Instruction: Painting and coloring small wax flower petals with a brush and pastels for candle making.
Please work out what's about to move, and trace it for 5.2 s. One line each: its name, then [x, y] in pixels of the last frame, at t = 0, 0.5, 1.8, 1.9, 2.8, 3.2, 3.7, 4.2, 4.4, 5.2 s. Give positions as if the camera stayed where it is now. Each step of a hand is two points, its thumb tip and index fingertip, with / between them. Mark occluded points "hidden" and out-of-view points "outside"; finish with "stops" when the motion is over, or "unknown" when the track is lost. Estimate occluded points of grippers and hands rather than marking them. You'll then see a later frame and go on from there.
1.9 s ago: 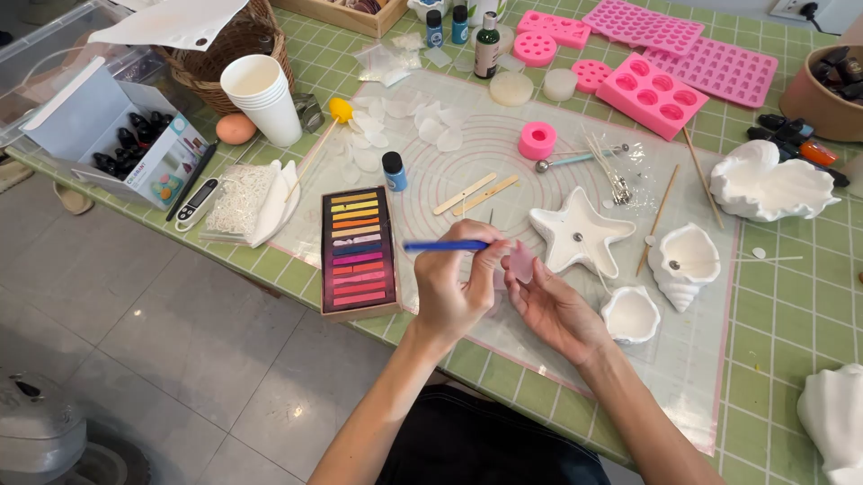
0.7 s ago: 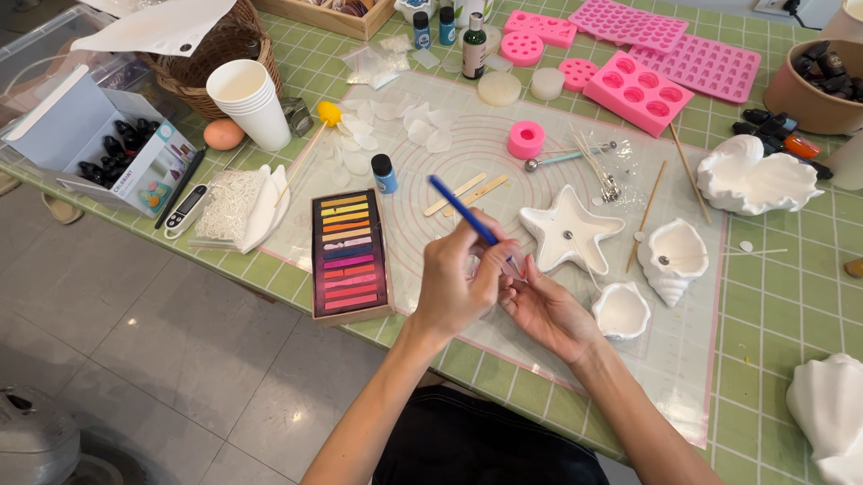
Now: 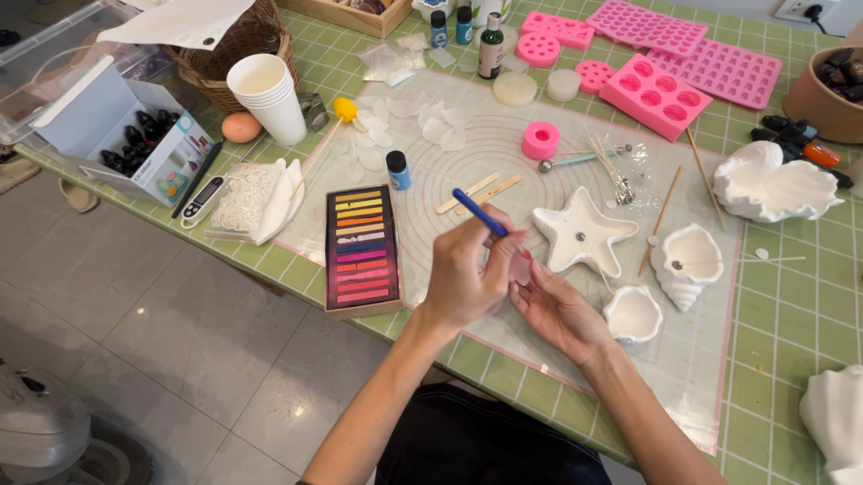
blue paintbrush: [489, 222] [463, 199] [429, 188] [406, 172] [465, 261] [488, 225] [512, 228] [489, 219] [475, 240] [492, 237]
pink wax petal: [519, 267] [516, 263] [531, 253] [540, 254] [530, 258] [534, 247] [543, 241] stops
pink wax petal: [490, 307] [490, 307] [490, 307] [490, 307] [482, 277] [499, 247] [522, 243] [523, 246] stops
pink wax petal: hidden [499, 280] [499, 280] [499, 280] [499, 280] [499, 280] [499, 280] [499, 280] [499, 280] [503, 260]
left hand: [518, 234]/[511, 233] [503, 215]/[492, 212] [468, 197]/[459, 201] [441, 191]/[430, 191] [466, 270]/[465, 262] [490, 228]/[487, 228] [518, 232]/[507, 233] [503, 219]/[494, 223] [479, 251]/[474, 251] [501, 244]/[488, 254]
right hand: [541, 263]/[519, 258] [516, 281]/[520, 244] [538, 263]/[537, 238] [558, 254]/[537, 241] [561, 252]/[530, 243] [541, 261]/[531, 233] [540, 257]/[546, 225] [540, 259]/[547, 224] [542, 258]/[549, 224] [541, 260]/[552, 229]

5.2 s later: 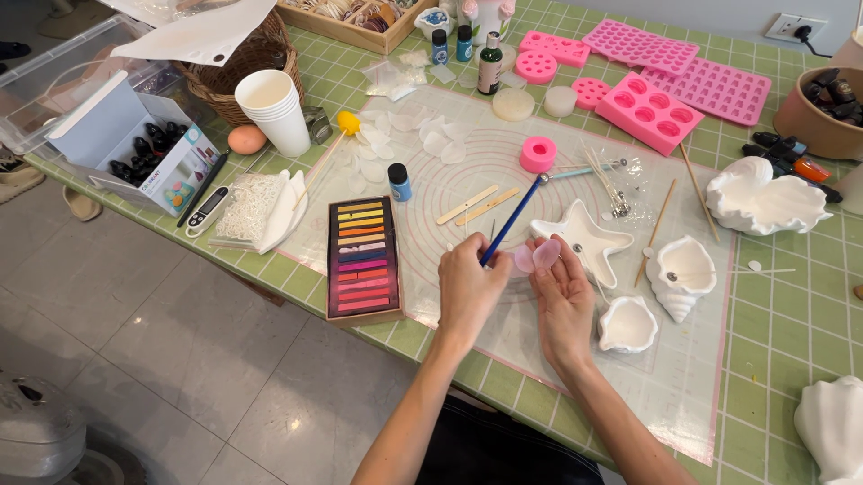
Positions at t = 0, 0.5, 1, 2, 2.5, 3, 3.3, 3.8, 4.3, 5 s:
blue paintbrush: [494, 245] [504, 263] [496, 250] [477, 194] [453, 109] [433, 104] [387, 105] [374, 117] [371, 116] [368, 137]
pink wax petal: [546, 253] [550, 252] [551, 249] [537, 209] [516, 163] [464, 157] [442, 154] [442, 142] stops
pink wax petal: [525, 259] [529, 257] [531, 250] [515, 210] [500, 165] [456, 174] [448, 155] stops
pink wax petal: [504, 267] [522, 267] [521, 257] [509, 218] [496, 176] [457, 185] [454, 165] stops
left hand: [502, 252]/[490, 262] [515, 263]/[510, 262] [518, 243]/[511, 248] [503, 194]/[490, 201] [466, 121]/[462, 127] [447, 115]/[444, 121] [396, 113]/[396, 118] [379, 122]/[376, 119] [375, 122]/[372, 120] [380, 144]/[372, 135]
right hand: [541, 269]/[553, 238] [544, 268]/[557, 238] [538, 262]/[562, 230] [526, 220]/[556, 193] [516, 185]/[544, 158] [474, 190]/[466, 174] [472, 189]/[460, 165] [473, 175]/[464, 160] [498, 160]/[486, 150] [483, 159]/[473, 151]

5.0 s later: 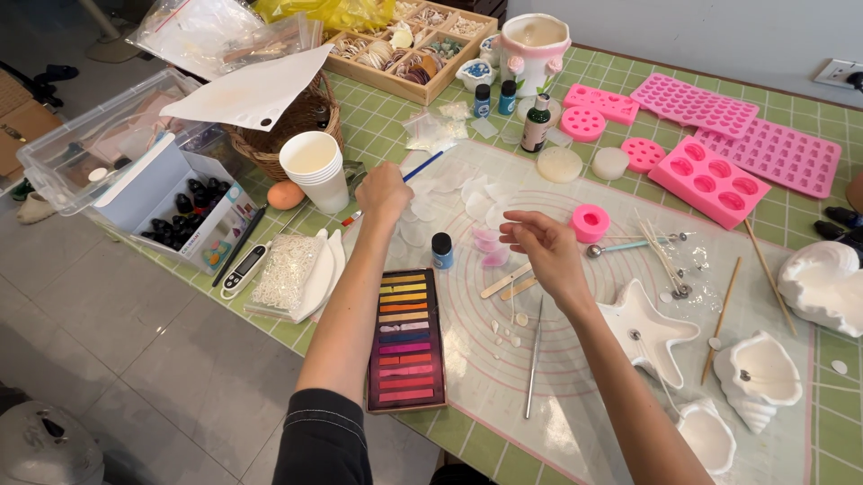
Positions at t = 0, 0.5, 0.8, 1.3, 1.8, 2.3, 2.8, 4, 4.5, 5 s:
blue paintbrush: [394, 187] [396, 191] [381, 173] [497, 224] [529, 272] [479, 230] [374, 225] [373, 214] [366, 176] [389, 178]
white wax petal: hidden hidden hidden [533, 233] [570, 308] [563, 286] [522, 214] [486, 193] [474, 180] hidden
left hand: [405, 195]/[397, 184] [412, 206]/[397, 189] [401, 186]/[387, 176] [526, 242]/[520, 243] [567, 285]/[561, 268] [512, 245]/[502, 250] [379, 216]/[416, 224] [381, 205]/[412, 216] [380, 178]/[371, 181] [394, 182]/[390, 175]
right hand: [517, 226]/[506, 215] [537, 231]/[526, 218] [547, 238]/[534, 226] [565, 267]/[558, 230] [574, 302]/[551, 284] [581, 282]/[555, 270] [530, 213]/[520, 201] [498, 191]/[489, 180] [485, 181]/[478, 172] [438, 195]/[435, 181]

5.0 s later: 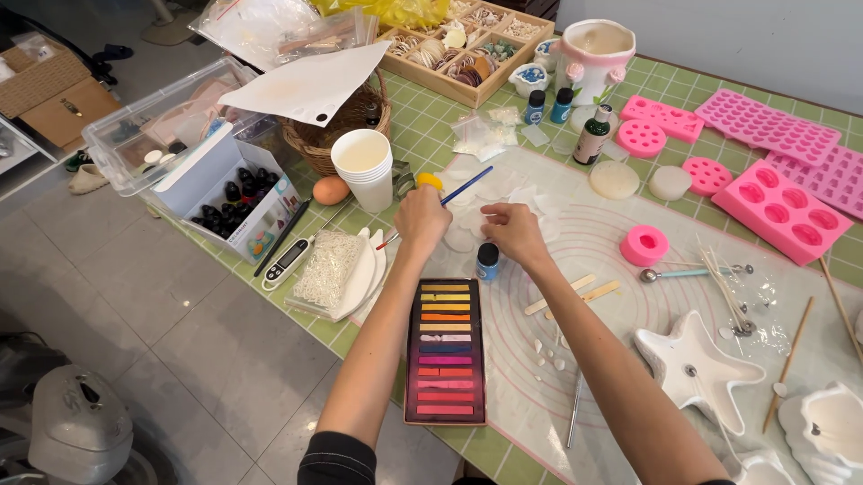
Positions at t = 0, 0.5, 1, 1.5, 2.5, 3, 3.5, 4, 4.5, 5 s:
blue paintbrush: [436, 206] [463, 188] [548, 201] [546, 314] [441, 341] [456, 323] [456, 315] [455, 313] [463, 312] [447, 309]
translucent pale wax petal: hidden [485, 197] [577, 212] [571, 347] [565, 376] [563, 376] [568, 376] [567, 377] [561, 378] [560, 379]
left hand: [440, 210]/[437, 202] [487, 190]/[476, 186] [568, 211]/[553, 220] [550, 341]/[537, 337] [453, 343]/[450, 336] [455, 335]/[466, 326] [456, 327]/[465, 315] [455, 328]/[464, 315] [458, 327]/[467, 304] [452, 326]/[458, 305]
right hand: [486, 228]/[483, 212] [492, 197]/[487, 189] [597, 209]/[589, 200] [594, 347]/[565, 334] [589, 382]/[562, 365] [587, 383]/[559, 362] [592, 386]/[565, 360] [591, 386]/[565, 360] stops

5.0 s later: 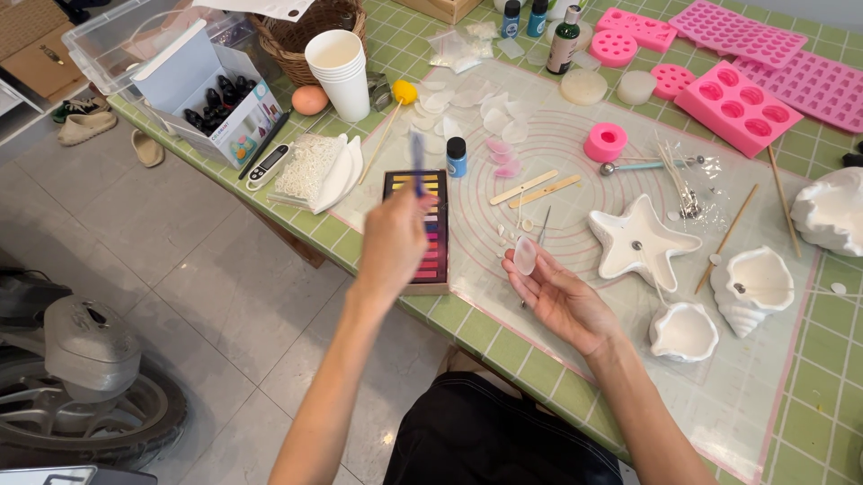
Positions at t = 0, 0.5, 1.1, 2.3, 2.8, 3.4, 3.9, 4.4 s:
blue paintbrush: [418, 186] [465, 218] [501, 252] [491, 235] [495, 241] [497, 245] [497, 291] [509, 285]
translucent pale wax petal: [525, 256] [527, 254] [530, 261] [533, 255] [535, 255] [537, 255] [548, 246] [547, 247]
left hand: [422, 201]/[428, 184] [498, 226]/[498, 231] [535, 247]/[524, 247] [518, 234]/[517, 243] [522, 239]/[522, 244] [524, 238]/[525, 240] [550, 269]/[532, 257] [554, 264]/[540, 262]
right hand: [545, 262]/[525, 244] [546, 263]/[525, 241] [549, 265]/[530, 244] [552, 261]/[533, 244] [555, 258]/[535, 242] [556, 261]/[536, 243] [564, 259]/[549, 230] [562, 259]/[548, 233]

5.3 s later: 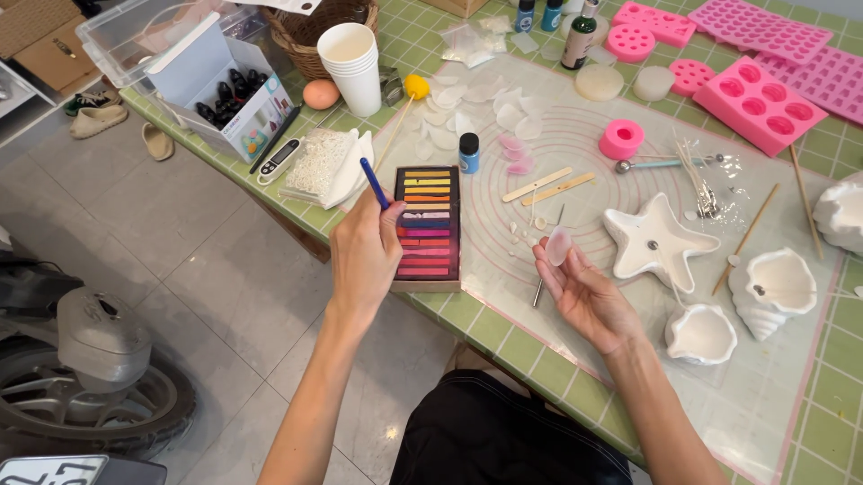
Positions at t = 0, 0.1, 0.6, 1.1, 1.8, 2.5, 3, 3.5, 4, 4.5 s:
blue paintbrush: [384, 203] [398, 201] [390, 188] [424, 177] [417, 177] [527, 234] [540, 281] [558, 299] [546, 275] [582, 307]
translucent pale wax petal: [557, 245] [556, 246] [556, 247] [558, 247] [560, 243] [590, 259] [596, 262] [595, 263] [591, 266] [638, 236]
left hand: [396, 200]/[392, 196] [405, 201]/[405, 187] [399, 193]/[404, 186] [435, 193]/[438, 190] [438, 186]/[436, 183] [567, 237]/[560, 235] [591, 262]/[579, 260] [599, 278]/[592, 272] [595, 267]/[584, 264] [601, 283]/[611, 256]
right hand: [575, 255]/[559, 238] [575, 256]/[556, 237] [574, 256]/[555, 238] [575, 256]/[558, 239] [580, 253]/[564, 238] [612, 267]/[590, 251] [619, 271]/[596, 251] [617, 273]/[595, 254] [613, 273]/[591, 253] [660, 249]/[641, 226]

